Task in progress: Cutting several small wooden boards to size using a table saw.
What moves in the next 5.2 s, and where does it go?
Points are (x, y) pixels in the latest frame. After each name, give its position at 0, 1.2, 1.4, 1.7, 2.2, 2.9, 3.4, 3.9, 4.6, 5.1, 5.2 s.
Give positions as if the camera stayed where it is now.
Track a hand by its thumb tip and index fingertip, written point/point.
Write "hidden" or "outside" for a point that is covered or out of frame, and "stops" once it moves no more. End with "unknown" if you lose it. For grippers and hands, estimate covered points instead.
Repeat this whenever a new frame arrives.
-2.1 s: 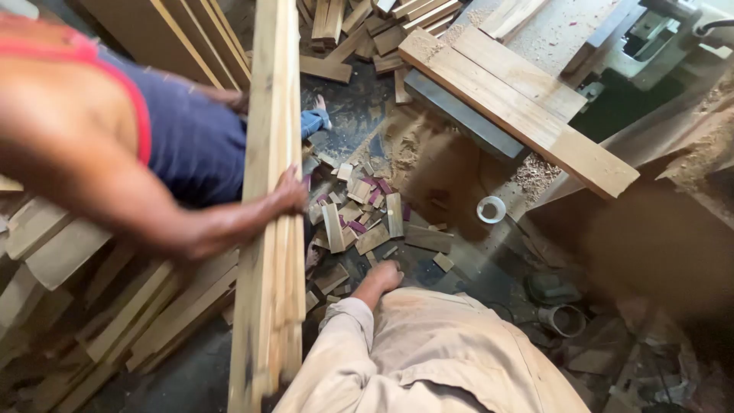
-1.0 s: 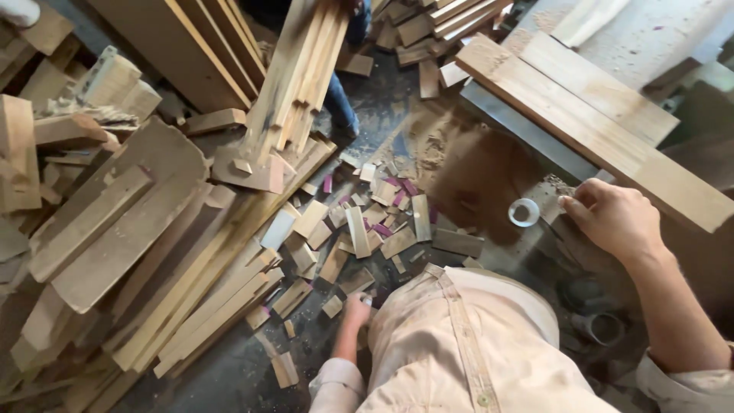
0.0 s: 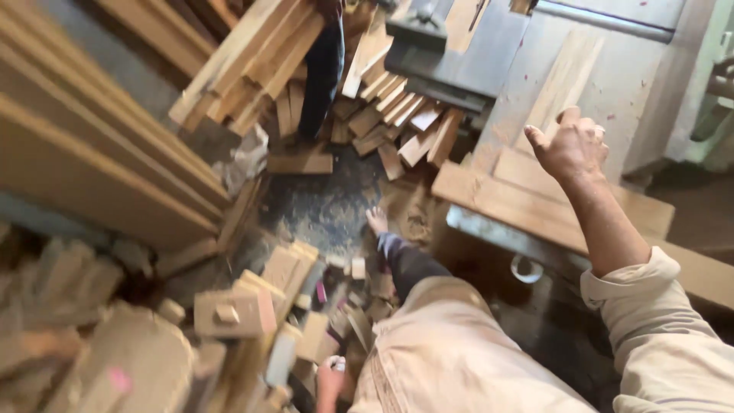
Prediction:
pale rough wooden board: (562, 87) (400, 147) (389, 145) (365, 133) (303, 110) hidden hidden hidden hidden hidden hidden
short wooden board: (585, 193) (585, 193) (585, 193) (585, 193) (585, 193) (585, 193) (585, 193) (597, 235) (434, 141) (423, 112) (427, 111)
long wooden plank: (591, 233) (591, 233) (591, 233) (591, 233) (591, 233) (591, 233) (620, 295) (634, 281) (541, 273) stops
green miter gauge: (417, 25) (417, 25) (417, 25) (417, 25) (417, 25) (417, 25) (417, 25) (417, 25) (417, 25) (464, 73) (460, 75)
left hand: (344, 356)/(341, 356) (330, 33)/(338, 45) (322, 34)/(326, 52) (274, 44)/(281, 62) (278, 83)/(275, 88) (366, 140)/(364, 140) (514, 207)/(533, 198) (537, 218)/(555, 203) (404, 77)/(401, 33) (393, 48)/(381, 68) (395, 44)/(382, 66)
right hand: (531, 133)/(565, 122) (361, 84)/(361, 70) (347, 75)/(347, 61) (384, 109)/(400, 94) (383, 192)/(399, 192) (527, 248)/(537, 265) (556, 236)/(601, 283) (554, 251)/(589, 280) (439, 127)/(442, 98) (414, 69)/(425, 50) (417, 69)/(431, 53)

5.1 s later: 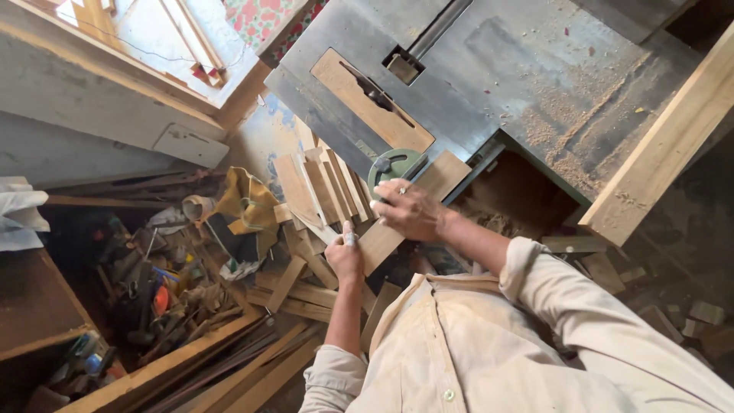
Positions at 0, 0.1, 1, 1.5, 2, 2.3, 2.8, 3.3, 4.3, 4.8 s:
short wooden board: (407, 212) (408, 208) (408, 192) (408, 184) (407, 182) (406, 180) (403, 176) (402, 174) stops
green miter gauge: (396, 170) (395, 173) (387, 158) (385, 155) (385, 153) (383, 152) (381, 148) stops
left hand: (347, 223)/(357, 239) (345, 220)/(356, 238) (382, 192)/(375, 200) (382, 190)/(372, 205) (380, 189)/(371, 204) (378, 187)/(371, 201) (376, 184)/(368, 197) (374, 179)/(369, 194) (375, 183)/(364, 198) (371, 182)/(362, 198)
right hand: (384, 220)/(375, 206) (385, 217)/(377, 200) (379, 186)/(382, 177) (378, 182)/(383, 175) (376, 179)/(382, 173) (375, 178)/(381, 173) (371, 175)/(379, 169) (369, 174)/(377, 168) stops

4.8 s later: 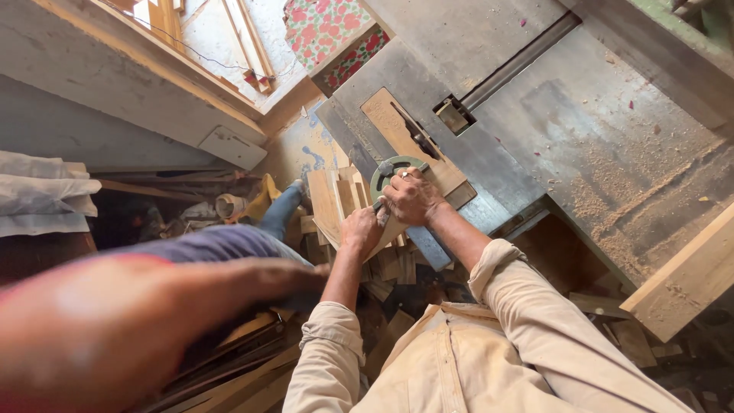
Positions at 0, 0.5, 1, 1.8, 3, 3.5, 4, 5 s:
short wooden board: (411, 205) (407, 200) (404, 193) (408, 210) (337, 251) (361, 284) (360, 292) (367, 252)
green miter gauge: (397, 174) (392, 166) (388, 155) (384, 170) (316, 287) (316, 287) (316, 287) (337, 213)
left hand: (388, 206)/(376, 219) (383, 200)/(372, 215) (380, 193)/(368, 208) (387, 204)/(375, 218) (352, 276)/(358, 259) (379, 300)/(381, 279) (307, 311)/(321, 282) (347, 269)/(333, 258)
right hand: (382, 199)/(389, 195) (378, 192)/(385, 188) (374, 185)/(381, 181) (381, 196)/(388, 191) (533, 207)/(526, 207) (426, 312)/(426, 282) (433, 296)/(426, 274) (349, 245)/(352, 235)

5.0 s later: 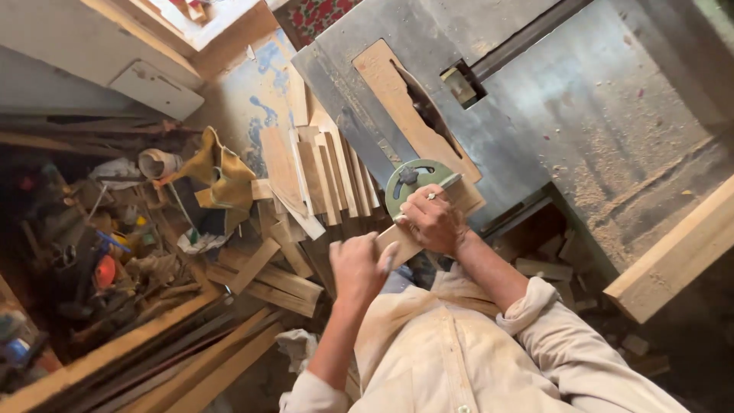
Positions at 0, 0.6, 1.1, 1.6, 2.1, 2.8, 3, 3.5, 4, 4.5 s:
short wooden board: (420, 227) (413, 230) (413, 219) (414, 216) (417, 212) (401, 195) (384, 227) (344, 355) (335, 250) hidden
long wooden plank: (679, 249) (679, 249) (679, 249) (679, 249) (679, 249) (679, 249) (679, 249) (679, 249) (679, 249) outside
green miter gauge: (417, 186) (413, 181) (403, 178) (395, 173) (388, 170) (370, 152) (375, 152) (398, 129) stops
left hand: (395, 247)/(375, 235) (394, 226)/(377, 230) (390, 218)/(376, 222) (392, 213)/(375, 219) (391, 209)/(373, 217) (376, 196)/(361, 206) (369, 215)/(360, 223) (336, 356)/(337, 372) (337, 257)/(329, 261) (459, 290)/(450, 286)
right hand: (400, 220)/(403, 209) (398, 209)/(409, 202) (393, 206)/(408, 201) (393, 202)/(405, 197) (392, 199)/(403, 195) (381, 185)/(386, 181) (378, 203)/(377, 194) (417, 349)/(410, 342) (515, 314)/(514, 309) (678, 251)/outside

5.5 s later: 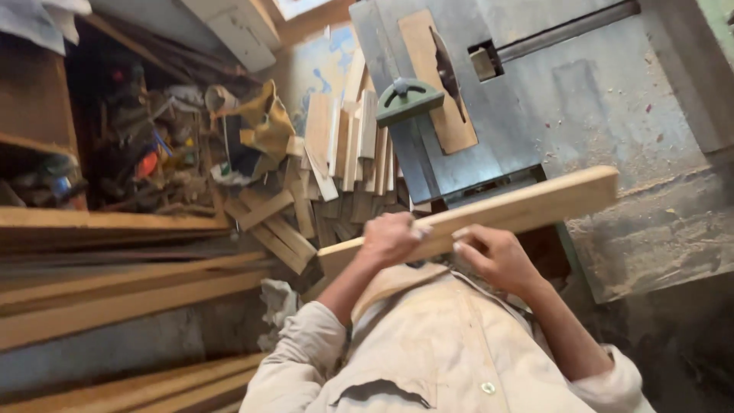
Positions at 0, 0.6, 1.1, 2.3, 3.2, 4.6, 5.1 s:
long wooden plank: (470, 223) (428, 211) (441, 183) (462, 170) (463, 165) stops
green miter gauge: (407, 101) (417, 117) (431, 145) (428, 145) (425, 141) stops
left hand: (434, 231)/(411, 234) (396, 209)/(374, 214) (399, 185)/(383, 191) (406, 179)/(389, 179) (405, 173)/(384, 173) stops
right hand: (457, 253)/(454, 246) (384, 164)/(394, 124) (401, 191)/(410, 158) (402, 178)/(410, 158) (402, 173)/(410, 151) (403, 169)/(410, 151) (401, 166)/(410, 150)

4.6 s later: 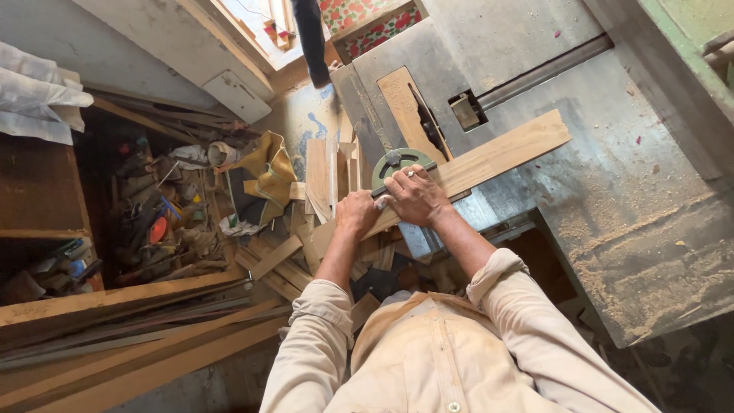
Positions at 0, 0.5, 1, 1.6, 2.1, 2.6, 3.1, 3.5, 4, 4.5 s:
long wooden plank: (445, 181) (444, 180) (444, 178) (446, 182) (443, 177) (443, 175) (441, 172) (441, 166) (442, 160) (441, 156)
green miter gauge: (400, 168) (400, 166) (399, 165) (402, 169) (399, 166) (398, 163) (398, 159) (397, 154) (397, 149) (397, 144)
left hand: (389, 198)/(372, 202) (389, 197)/(371, 202) (388, 195)/(371, 201) (390, 200)/(373, 204) (387, 196)/(369, 202) (386, 194)/(367, 200) (384, 191)/(366, 197) (385, 185)/(366, 192) (384, 180)/(366, 186) (384, 175)/(365, 182)
right hand: (385, 200)/(389, 183) (383, 199)/(389, 181) (383, 196)/(387, 179) (386, 201)/(390, 182) (383, 197)/(387, 180) (382, 194)/(386, 177) (381, 190)/(385, 173) (381, 185)/(385, 169) (381, 178)/(385, 162) (379, 173)/(383, 157)

